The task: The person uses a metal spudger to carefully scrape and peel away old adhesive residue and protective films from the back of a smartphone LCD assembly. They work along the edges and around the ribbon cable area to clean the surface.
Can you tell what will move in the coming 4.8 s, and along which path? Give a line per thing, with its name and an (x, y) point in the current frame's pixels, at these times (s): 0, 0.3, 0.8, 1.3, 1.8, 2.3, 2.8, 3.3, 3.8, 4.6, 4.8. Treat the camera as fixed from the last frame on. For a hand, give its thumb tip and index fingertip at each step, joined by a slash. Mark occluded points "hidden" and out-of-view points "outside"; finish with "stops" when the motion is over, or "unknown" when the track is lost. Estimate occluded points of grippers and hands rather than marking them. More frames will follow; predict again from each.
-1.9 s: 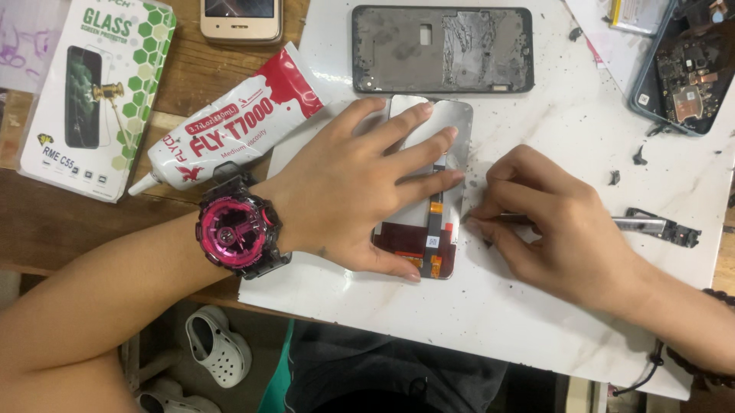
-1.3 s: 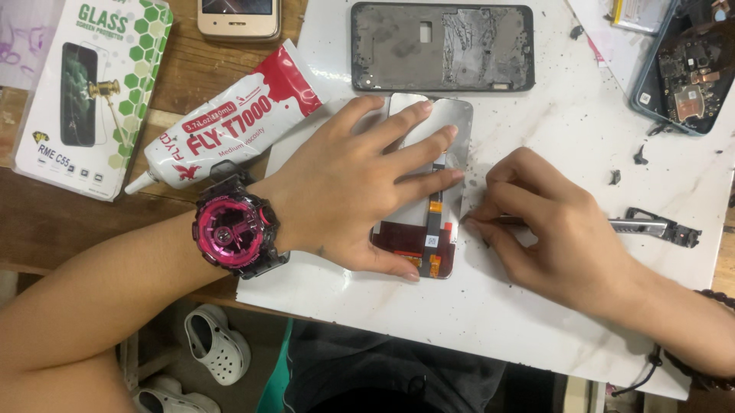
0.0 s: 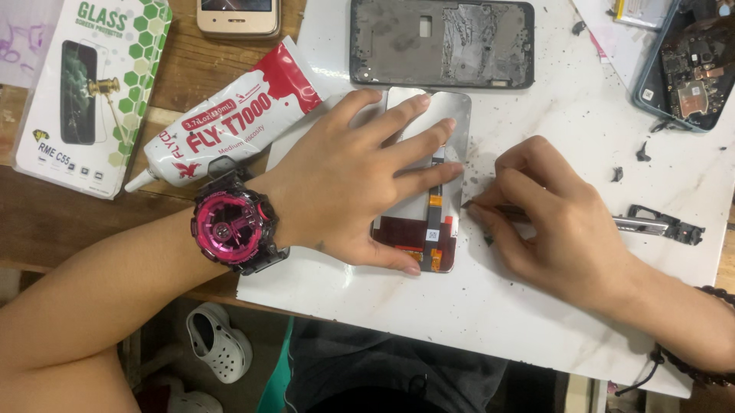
metal spudger blade tool: (565, 217) (563, 215) (565, 214) (568, 211) (601, 198) (567, 227) (564, 234) stops
left hand: (417, 275)/(451, 163) (418, 276)/(450, 164) (416, 274)/(449, 164) (417, 275)/(447, 164) (418, 275)/(451, 166) (418, 279)/(456, 217) (417, 277)/(452, 216) (416, 279)/(451, 217) (418, 274)/(448, 210) stops
right hand: (479, 213)/(492, 202) (479, 222)/(490, 205) (474, 226)/(493, 211) (475, 224)/(491, 212) (509, 201)/(529, 192) (486, 236)/(482, 225) (481, 243)/(479, 233) (482, 242)/(481, 234) (480, 228)/(484, 219) (480, 243)/(476, 231) (481, 248)/(478, 237)

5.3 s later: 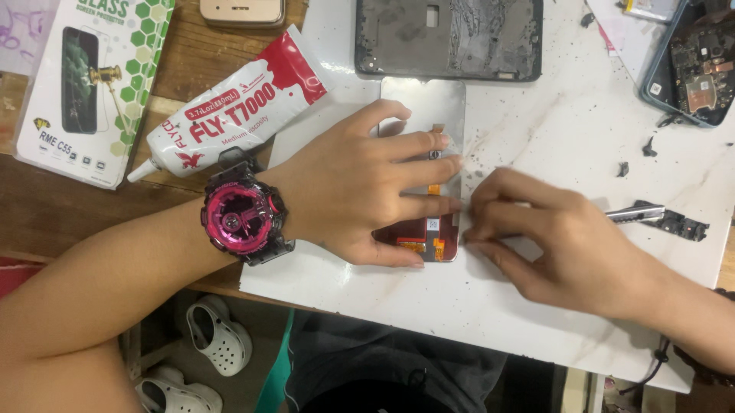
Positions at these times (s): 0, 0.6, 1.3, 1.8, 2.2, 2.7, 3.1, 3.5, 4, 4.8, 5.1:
smartphone LCD assembly with ribbon cable: (419, 170) (418, 170) (419, 171) (419, 168) (415, 172) (378, 183) (376, 181) (378, 181) stops
metal spudger blade tool: (564, 226) (563, 230) (563, 234) (563, 238) (595, 212) (592, 208) (577, 196) (575, 196) (580, 195) stops
left hand: (420, 267)/(448, 204) (419, 267)/(448, 203) (417, 267)/(449, 204) (418, 266)/(448, 199) (395, 254)/(459, 205) (421, 261)/(456, 173) (423, 260)/(450, 182) (423, 258)/(454, 182) (423, 262)/(453, 183) stops
right hand: (481, 251)/(481, 242) (479, 254)/(480, 243) (479, 253)/(482, 245) (477, 265)/(483, 255) (521, 223)/(520, 214) (515, 203)/(510, 189) (495, 186)/(490, 173) (497, 185)/(492, 170) (501, 196)/(490, 183) (508, 189)/(496, 182) (501, 201)/(492, 189)

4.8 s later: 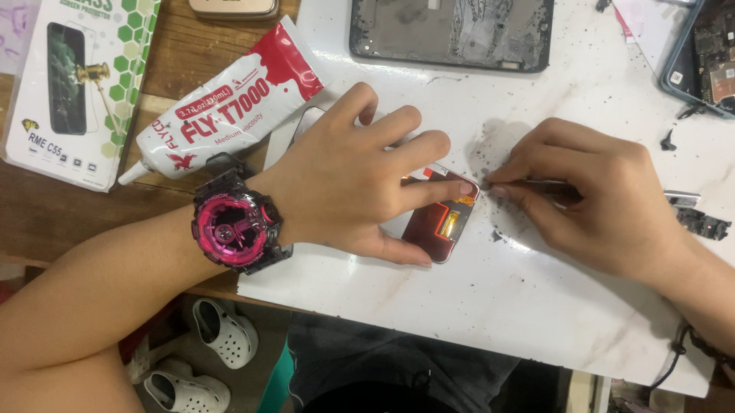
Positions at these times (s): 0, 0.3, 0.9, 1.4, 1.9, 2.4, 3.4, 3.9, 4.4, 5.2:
metal spudger blade tool: (590, 192) (591, 191) (583, 199) (590, 198) (586, 204) (586, 207) (588, 205) (594, 207) (598, 211) (592, 211)
left hand: (426, 264)/(453, 184) (426, 265)/(451, 185) (427, 264)/(457, 181) (427, 261)/(452, 174) (440, 239)/(457, 148) stops
right hand: (515, 188)/(501, 181) (507, 201)/(497, 189) (502, 190)/(501, 177) (499, 178)/(504, 169) (503, 210)/(500, 196) (503, 220)/(499, 206) (489, 225)/(494, 216) (487, 230)/(501, 221) (488, 245)/(500, 237) (496, 227)/(497, 209)

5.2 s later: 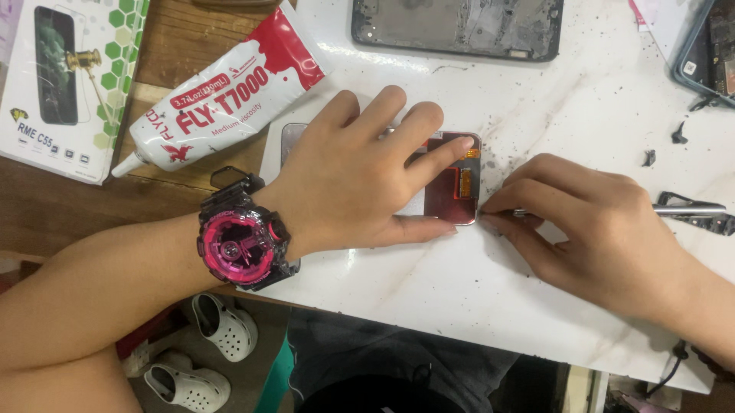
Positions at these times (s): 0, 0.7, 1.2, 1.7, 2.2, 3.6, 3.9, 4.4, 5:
smartphone LCD assembly with ribbon cable: (380, 173) (380, 172) (380, 172) (381, 172) (381, 172) (381, 171) (380, 171) (399, 190) (394, 202)
metal spudger blade tool: (602, 211) (598, 207) (609, 210) (603, 205) (601, 211) (602, 217) (606, 215) (597, 207) (586, 199)
left hand: (445, 233)/(459, 142) (451, 228)/(460, 137) (451, 227)/(456, 138) (427, 222)/(460, 140) (428, 225)/(463, 142) (443, 224)/(451, 197) (443, 226)/(456, 200) (438, 217)/(471, 152) (407, 213)/(462, 155)
right hand: (499, 226)/(502, 208) (483, 228)/(500, 217) (490, 229)/(507, 225) (495, 229)/(499, 208) (494, 230)/(499, 214) (482, 233)/(505, 228) (486, 230)/(509, 225) (515, 201)/(503, 182) (513, 180)/(507, 159)

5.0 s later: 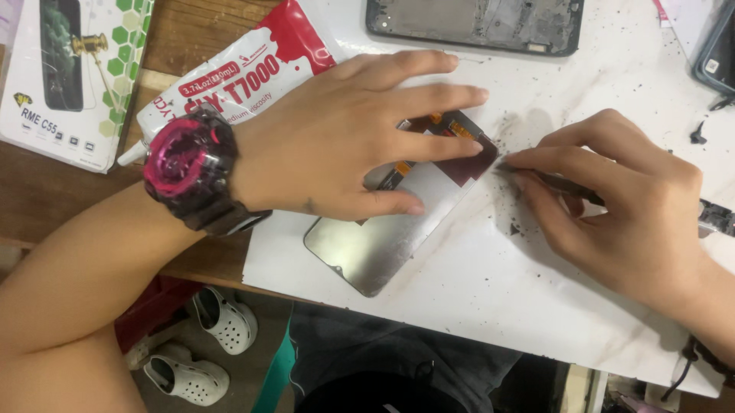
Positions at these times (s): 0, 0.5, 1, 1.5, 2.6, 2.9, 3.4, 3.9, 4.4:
smartphone LCD assembly with ribbon cable: (401, 197) (414, 206) stops
metal spudger blade tool: (599, 198) (603, 195) (602, 194) (599, 200) (586, 202) stops
left hand: (414, 208)/(472, 150) (428, 223)/(468, 145) (428, 222)/(465, 143) (427, 223)/(464, 142) (419, 250)/(462, 130) stops
right hand: (523, 177)/(518, 156) (519, 169)/(519, 148) (521, 167)/(517, 148) (515, 172)/(511, 157) (501, 192)/(491, 173) (500, 188)/(496, 172) (502, 185)/(498, 169) stops

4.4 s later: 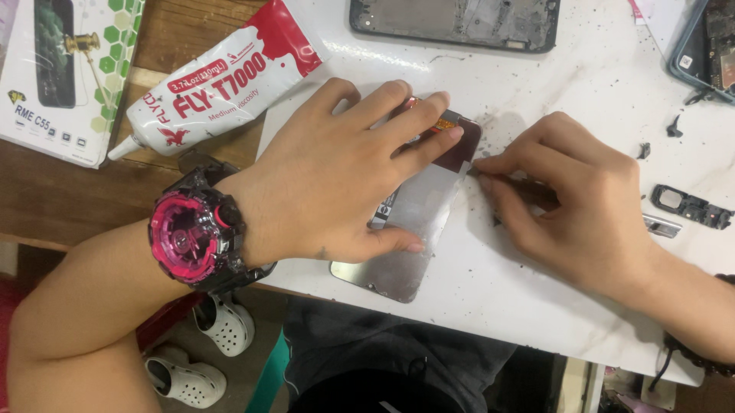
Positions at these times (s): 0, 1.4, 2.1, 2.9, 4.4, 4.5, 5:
smartphone LCD assembly with ribbon cable: (407, 200) (407, 213) (416, 217) (418, 214) (411, 210) stops
metal spudger blade tool: (573, 201) (601, 179) (597, 184) (591, 200) (578, 193) (575, 192) (576, 217)
left hand: (408, 247)/(447, 129) (401, 343)/(412, 254) (446, 331)/(424, 247) (449, 319)/(427, 244) (455, 311)/(423, 238) (454, 310)/(423, 237) (454, 312)/(424, 231)
right hand: (493, 180)/(484, 163) (523, 153)/(512, 121) (513, 168)/(502, 151) (504, 183)/(493, 166) (492, 194)/(484, 176) (494, 185)/(486, 165) (494, 215)/(481, 196)

